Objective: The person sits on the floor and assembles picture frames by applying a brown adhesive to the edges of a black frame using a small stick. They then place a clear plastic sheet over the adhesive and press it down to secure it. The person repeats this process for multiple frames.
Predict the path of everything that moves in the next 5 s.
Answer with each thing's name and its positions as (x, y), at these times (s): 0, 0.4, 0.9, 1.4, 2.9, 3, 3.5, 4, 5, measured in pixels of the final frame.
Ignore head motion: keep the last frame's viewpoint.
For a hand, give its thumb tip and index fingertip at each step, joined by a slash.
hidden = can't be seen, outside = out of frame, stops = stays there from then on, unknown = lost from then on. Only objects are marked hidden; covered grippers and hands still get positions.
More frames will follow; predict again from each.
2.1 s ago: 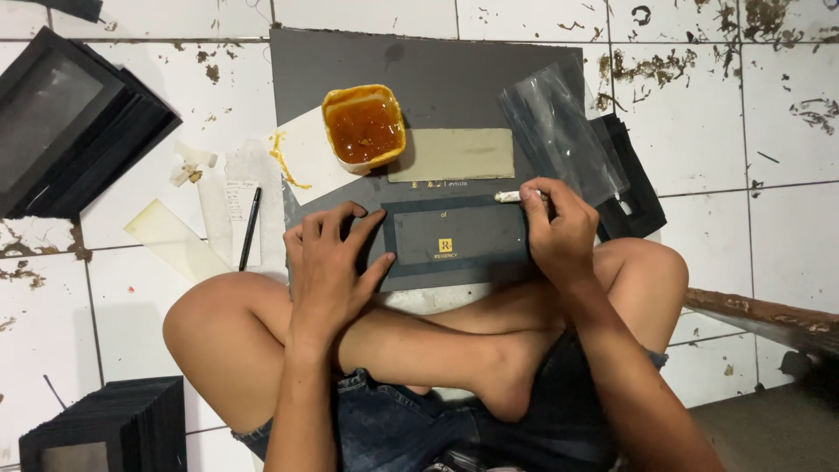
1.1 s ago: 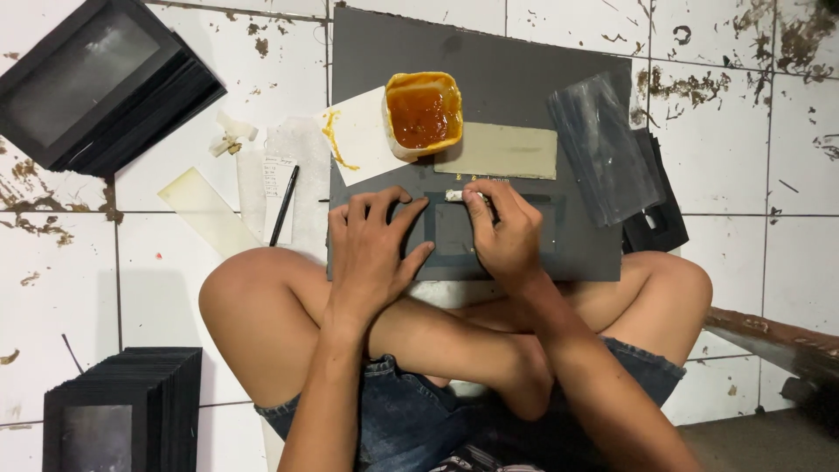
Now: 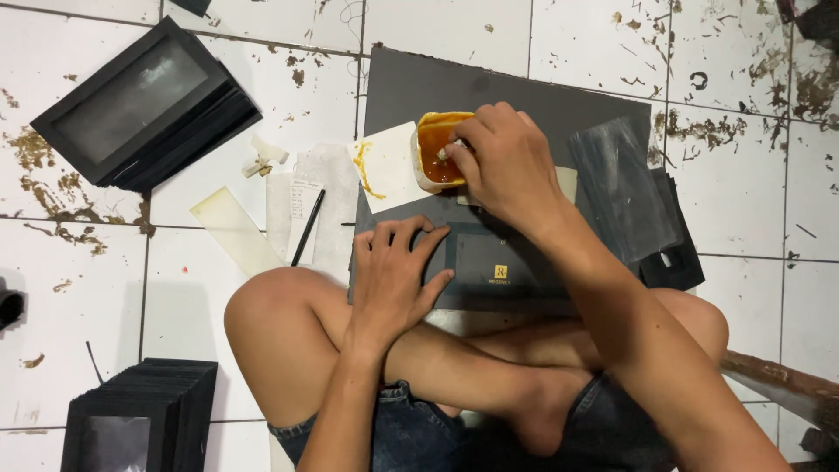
small white glue applicator stick: (448, 151) (509, 184) (517, 227) (473, 226) (467, 300) (489, 275) (443, 158) (507, 176) (557, 274)
left hand: (450, 274)/(447, 230) (452, 273)/(449, 230) (451, 271)/(448, 230) (451, 271)/(446, 227) (436, 219)/(427, 210) (433, 214)/(431, 212) (442, 236)/(444, 220) (438, 236)/(444, 217) (450, 280)/(450, 232)
right hand: (450, 147)/(459, 139) (499, 181)/(499, 181) (528, 226)/(526, 223) (481, 224)/(480, 222) (473, 290)/(477, 293) (509, 265)/(503, 266) (447, 143)/(454, 139) (521, 160)/(521, 169) (569, 269)/(569, 271)

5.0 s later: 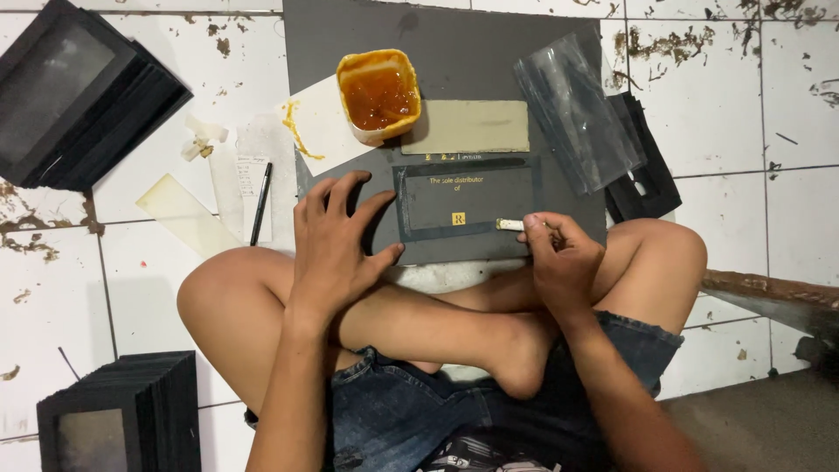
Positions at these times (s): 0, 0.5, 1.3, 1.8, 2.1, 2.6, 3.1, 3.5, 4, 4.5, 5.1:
small white glue applicator stick: (516, 226) (437, 233) (539, 226) (554, 197) (499, 132) (385, 107) (469, 153) (568, 191) (549, 171) (551, 209) (562, 239)
left hand: (401, 248)/(392, 196) (398, 247)/(388, 200) (396, 249)/(389, 199) (399, 242)/(388, 202) (396, 254)/(387, 198) (391, 252)/(386, 196) (390, 249)/(385, 197) (423, 210)/(427, 191) (510, 163)/(505, 154) (508, 156)/(502, 153) (512, 142)/(516, 137)
right hand: (528, 219)/(529, 220) (443, 232)/(443, 230) (565, 224)/(560, 220) (578, 196)/(573, 191) (516, 137)/(514, 122) (383, 88)/(391, 86) (488, 126)/(479, 142) (582, 187)/(580, 179) (550, 169)/(547, 164) (549, 207)/(546, 209) (582, 231)/(574, 230)

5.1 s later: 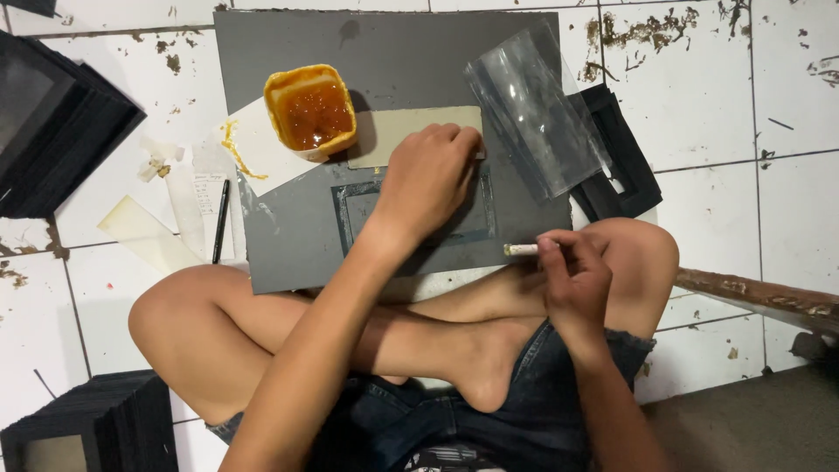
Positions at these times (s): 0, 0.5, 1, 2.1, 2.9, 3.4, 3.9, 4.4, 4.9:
small white glue applicator stick: (526, 249) (476, 244) (496, 235) (382, 137) (347, 148) (512, 230) (477, 242) (518, 199) (482, 174)
left hand: (464, 152)/(471, 146) (352, 265)/(337, 220) (354, 267)/(338, 226) (339, 264)/(332, 223) (330, 266)/(322, 224) (342, 267)/(333, 225) stops
right hand: (546, 241)/(538, 239) (474, 248)/(478, 239) (495, 243)/(497, 243) (404, 153)/(402, 134) (360, 136)/(362, 134) (536, 225)/(530, 223) (490, 237)/(489, 239) (540, 193)/(534, 194) (496, 171)/(496, 175)

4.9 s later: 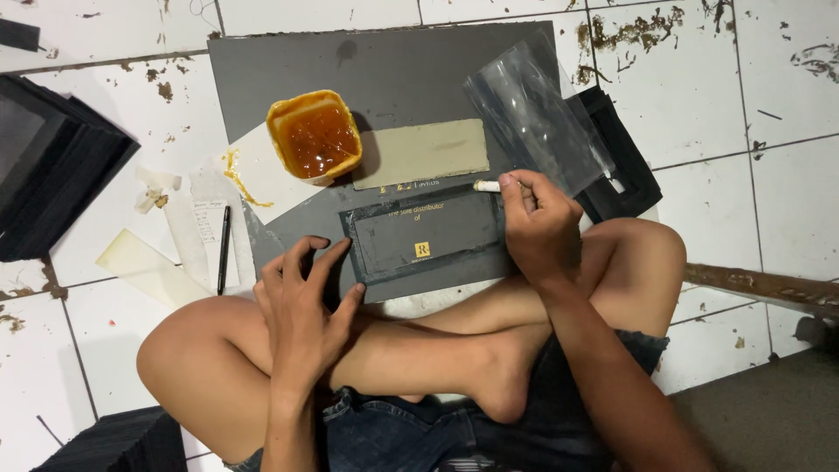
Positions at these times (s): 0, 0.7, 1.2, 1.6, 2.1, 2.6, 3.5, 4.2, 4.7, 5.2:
small white glue applicator stick: (493, 186) (542, 178) (418, 144) (408, 143) stops
clear plastic sheet: hidden hidden hidden hidden (519, 111) (535, 112) (547, 241) (499, 397) (491, 398) (505, 398)
left hand: (364, 290)/(350, 245) (363, 290)/(351, 248) (357, 291)/(348, 257) (357, 290)/(354, 267) (580, 190)/(582, 156) (584, 182)/(599, 125) (490, 280)/(470, 223) (519, 439)/(508, 419) (523, 463)/(507, 451) (485, 458)/(478, 453)
right hand: (506, 181)/(507, 185) (544, 195)/(558, 188) (421, 160)/(422, 156) (584, 171)/(611, 143) (578, 178)/(574, 157) (599, 175)/(587, 163) (663, 226)/(607, 182) (542, 436)/(526, 389) (528, 445)/(509, 412) (560, 407)/(531, 385)

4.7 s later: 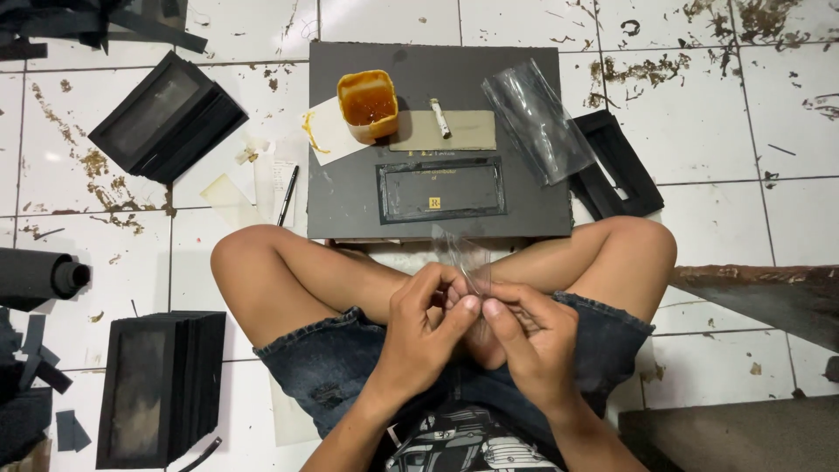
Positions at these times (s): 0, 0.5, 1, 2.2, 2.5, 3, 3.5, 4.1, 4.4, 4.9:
clear plastic sheet: (461, 262) (475, 271) (612, 201) (604, 193) (612, 200) (607, 198) (612, 215) (654, 223) (662, 222) (494, 234)
clear plastic sheet: hidden (458, 265) (429, 191) (571, 63) (571, 63) (571, 63) (571, 63) hidden hidden hidden
clear plastic sheet: hidden hidden hidden hidden hidden hidden (588, 222) (535, 47) (533, 96) (527, 87)
left hand: (475, 304)/(467, 301) (448, 300)/(443, 296) (334, 216)/(350, 232) (632, 223)/(612, 228) (621, 222)/(618, 229) (607, 214)/(606, 236) (611, 223)/(608, 248) (566, 25)/(566, 21) (586, 127)/(573, 126) (432, 211)/(438, 204)
right hand: (489, 312)/(479, 287) (524, 296)/(505, 281) (687, 231)/(666, 218) (633, 244)/(620, 233) (632, 240)/(618, 236) (607, 238)/(611, 215) (626, 242)/(613, 236) (720, 267)/(711, 253) (724, 253)/(711, 240) (581, 226)/(569, 224)

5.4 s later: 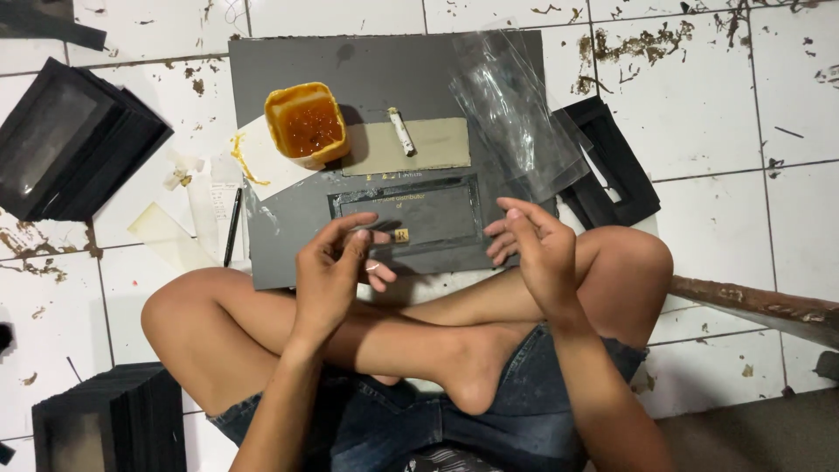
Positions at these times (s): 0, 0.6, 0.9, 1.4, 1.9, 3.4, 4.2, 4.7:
clear plastic sheet: (435, 236) (443, 228) (442, 227) (424, 224) (418, 222) (414, 220) (409, 215) (404, 216)
left hand: (361, 234)/(371, 217) (355, 222)/(365, 210) (353, 222)/(364, 208) (352, 220)/(364, 208) (348, 220)/(360, 208) (346, 220)/(357, 206) (349, 218)/(348, 198) (327, 235)/(314, 212)
right hand: (515, 213)/(499, 203) (533, 209)/(522, 200) (531, 209)/(519, 199) (493, 217)/(485, 205) (488, 219)/(481, 211) (486, 234)/(480, 214) stops

